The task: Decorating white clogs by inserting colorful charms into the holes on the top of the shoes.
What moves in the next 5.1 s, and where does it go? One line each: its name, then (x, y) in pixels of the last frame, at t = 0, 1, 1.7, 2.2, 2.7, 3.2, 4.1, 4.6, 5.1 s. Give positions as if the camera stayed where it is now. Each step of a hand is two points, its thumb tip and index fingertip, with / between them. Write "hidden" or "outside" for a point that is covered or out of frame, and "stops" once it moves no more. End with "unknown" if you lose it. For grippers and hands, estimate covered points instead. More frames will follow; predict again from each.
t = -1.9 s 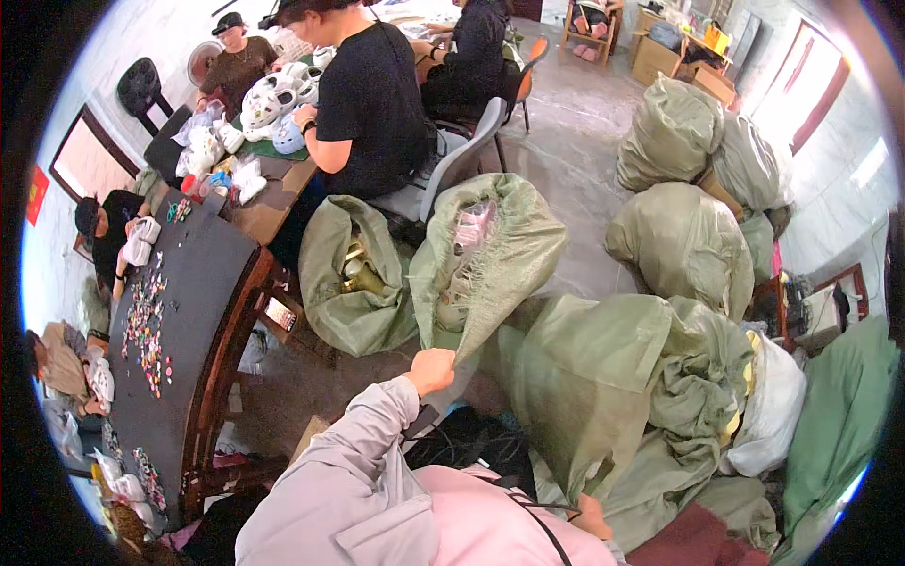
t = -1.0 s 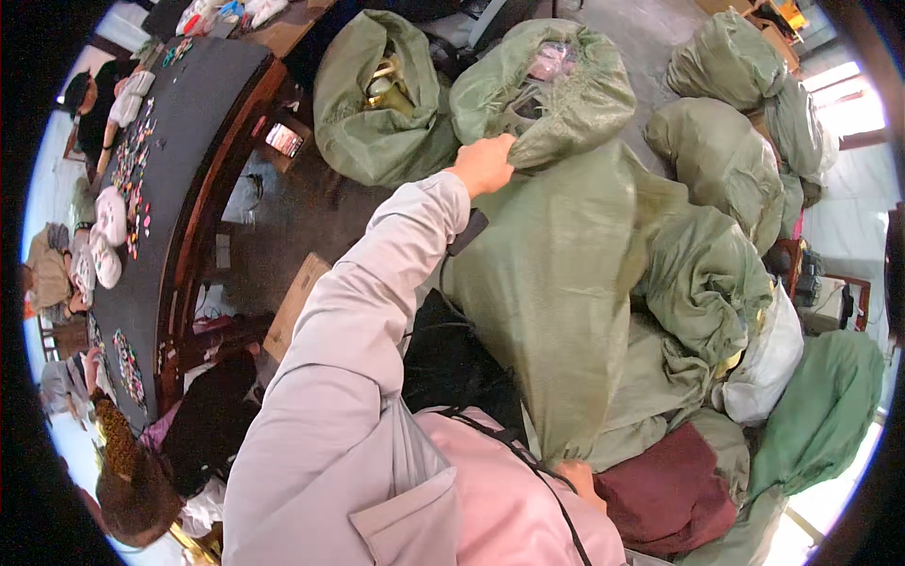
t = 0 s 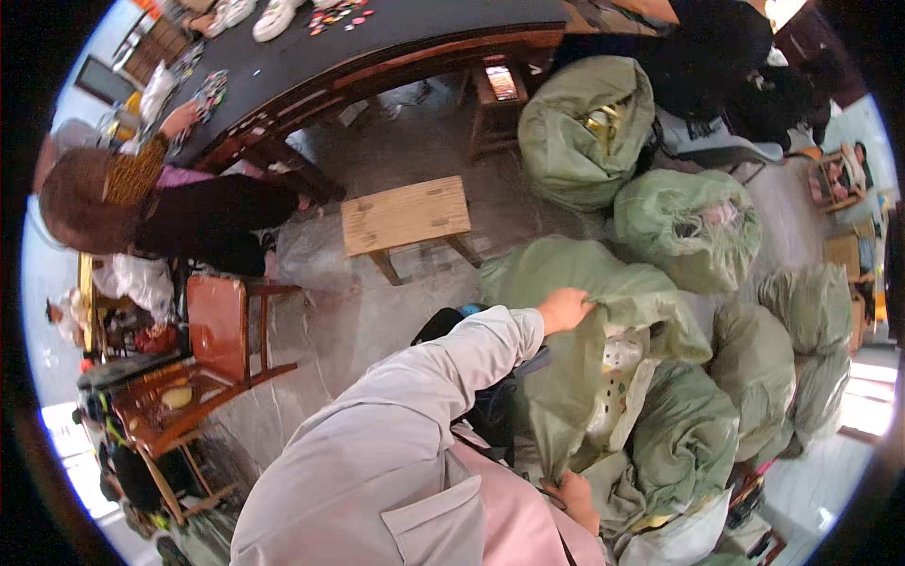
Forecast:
green woven sack of white clogs: (587, 340) (449, 383) (371, 406) (285, 376) (259, 337) (245, 284) (294, 266) stops
left hand: (591, 302)/(583, 299) (340, 346)/(357, 353) (255, 419)/(268, 411) (199, 418)/(207, 406) (186, 401)/(192, 390) (173, 359)/(180, 350) (234, 328)/(236, 330) (268, 289)/(273, 296) (291, 290)/(291, 302)
right hand: (541, 484)/(558, 478) (447, 523)/(452, 523) (426, 527)/(430, 523) (327, 468)/(322, 468) (271, 358)/(266, 354) (261, 271)/(260, 267) (364, 329)/(369, 324) (569, 317)/(583, 305) (655, 247)/(666, 213)

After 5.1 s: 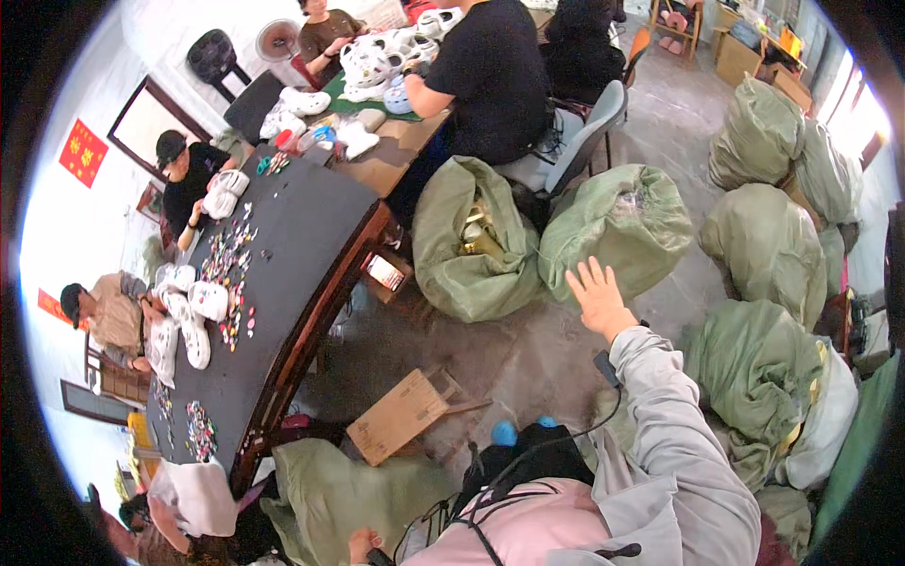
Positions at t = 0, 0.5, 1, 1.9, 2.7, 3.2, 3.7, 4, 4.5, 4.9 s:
green woven sack of pink shoes: (617, 232) (617, 232) (615, 248) (605, 361) (586, 392) (544, 412) (482, 485) (462, 513) (535, 554) (545, 547)
left hand: (369, 527)/(376, 533) (375, 382)/(379, 387) (401, 275)/(399, 283) (579, 298)/(586, 283) (636, 316)/(639, 314) (590, 378)/(594, 386) (540, 516)/(537, 521) (517, 559)/(514, 562) outside (633, 540)/(639, 541)
right hand: (587, 307)/(571, 273) (567, 298)/(600, 261) (597, 301)/(599, 296) (527, 468)/(536, 463) (469, 412)/(476, 417) (425, 399)/(427, 406) (393, 407)/(389, 417) (399, 429)/(403, 431) (481, 506)/(484, 510) (518, 524)/(518, 528)

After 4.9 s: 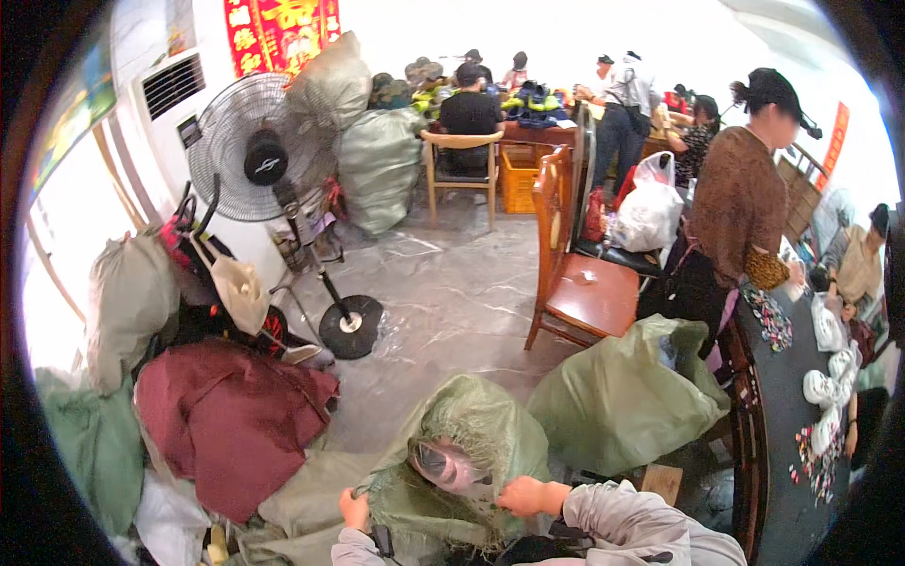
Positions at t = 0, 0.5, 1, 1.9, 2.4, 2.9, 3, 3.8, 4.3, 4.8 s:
green woven sack of pink shoes: (452, 460) (447, 463) (439, 457) (456, 441) stops
left hand: (368, 495)/(359, 492) (352, 480)/(344, 474) (344, 480)/(339, 476) outside/(593, 559) outside (661, 538)/(651, 537) (676, 507)/(670, 505) (754, 241)/(756, 241) (740, 272)/(742, 268) (712, 441)/(708, 437)
right hand: (513, 510)/(509, 503) (529, 519)/(528, 502) outside/(638, 565) (736, 555)/(761, 539) (734, 556)/(757, 541) (732, 564)/(758, 547) (737, 565)/(753, 553) outside outside outside

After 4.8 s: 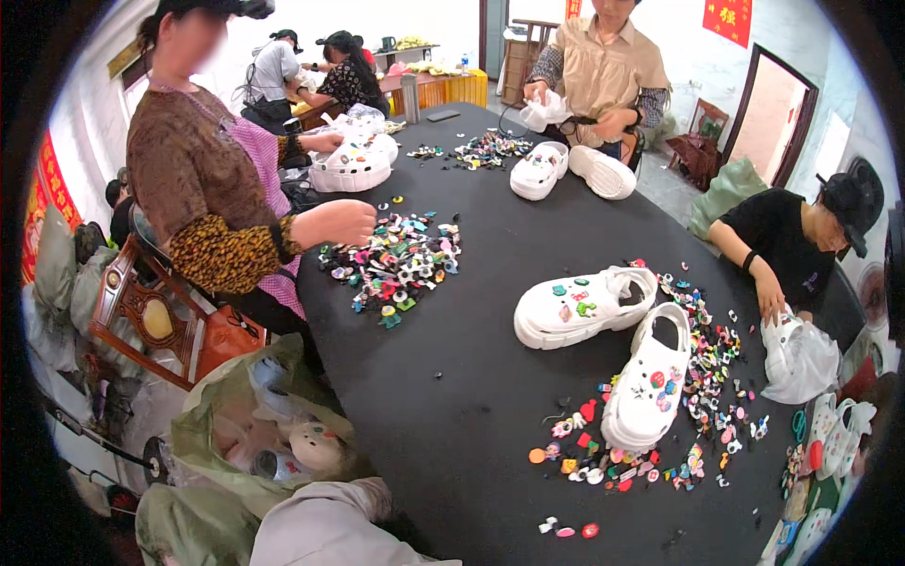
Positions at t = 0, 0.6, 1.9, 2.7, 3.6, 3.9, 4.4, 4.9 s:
white clog with strawberry charm: (648, 379) (648, 379) (648, 379) (654, 377) (629, 340) (631, 339) (678, 471) outside
white clog with green charms: (581, 306) (581, 306) (581, 306) (581, 306) (629, 281) (630, 280) (685, 433) outside
left hand: (421, 471)/(418, 464) (424, 523)/(422, 516) unknown

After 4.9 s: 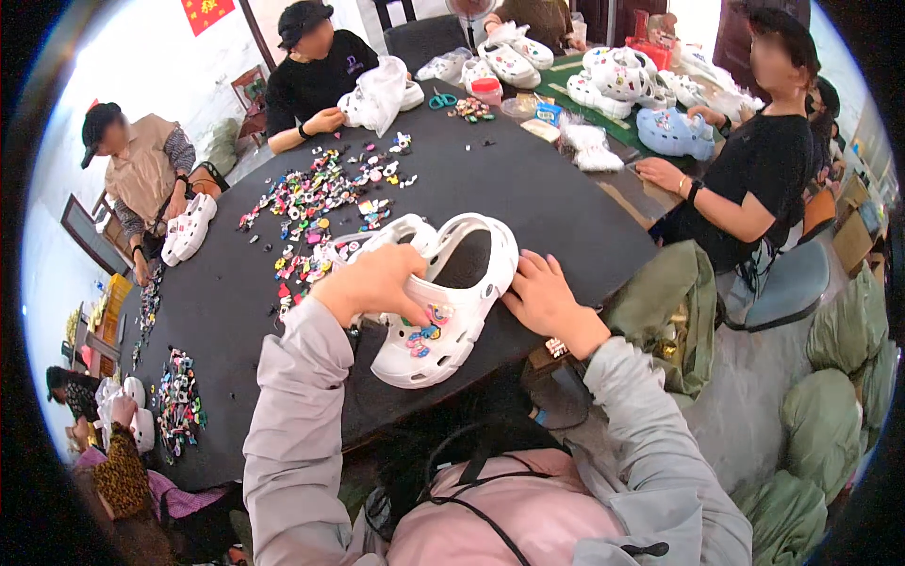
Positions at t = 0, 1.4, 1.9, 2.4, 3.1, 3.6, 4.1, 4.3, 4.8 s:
white clog with strawberry charm: (445, 304) (444, 325) (456, 305) (469, 311) (408, 369) (413, 367) (411, 367) (411, 366) (423, 362)
white clog with green charms: (385, 255) (402, 259) (432, 228) (447, 228) (387, 290) stops
small white shoe charm: (346, 342) (346, 342) (346, 342) (347, 345) (324, 314) (383, 326) (381, 327) (384, 327) hidden
left hand: (424, 324)/(411, 287) (358, 295)/(352, 277) (294, 335)/(291, 326) (350, 341)/(346, 335) (330, 330)/(326, 317) (387, 336)/(389, 326) (383, 338)/(385, 329) (386, 338)/(387, 330) (396, 341)/(394, 332)
right hand: (505, 297)/(504, 271) (466, 274)/(446, 244) (496, 266)/(501, 252) (519, 272)/(514, 255) (451, 323)/(430, 296) (451, 340)/(429, 308) stops

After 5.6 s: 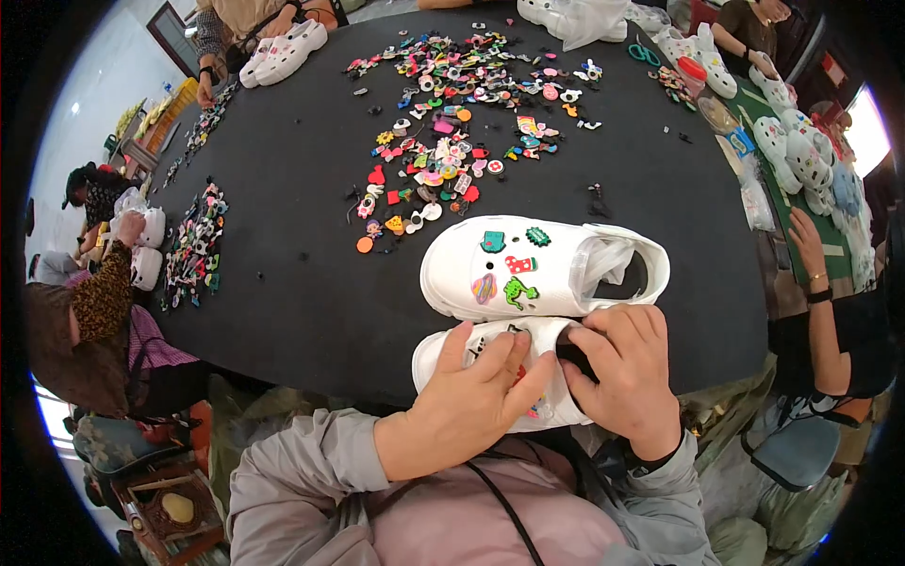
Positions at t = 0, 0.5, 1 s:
white clog with strawberry charm: (523, 375) (523, 371) (754, 238)
white clog with green charms: (540, 267) (532, 265) (799, 197)
left hand: (515, 390)/(544, 353) (444, 332)/(461, 307) (385, 245)/(384, 220)
right hand: (572, 364)/(579, 332) (580, 340)/(581, 307) (802, 262)/(814, 249)

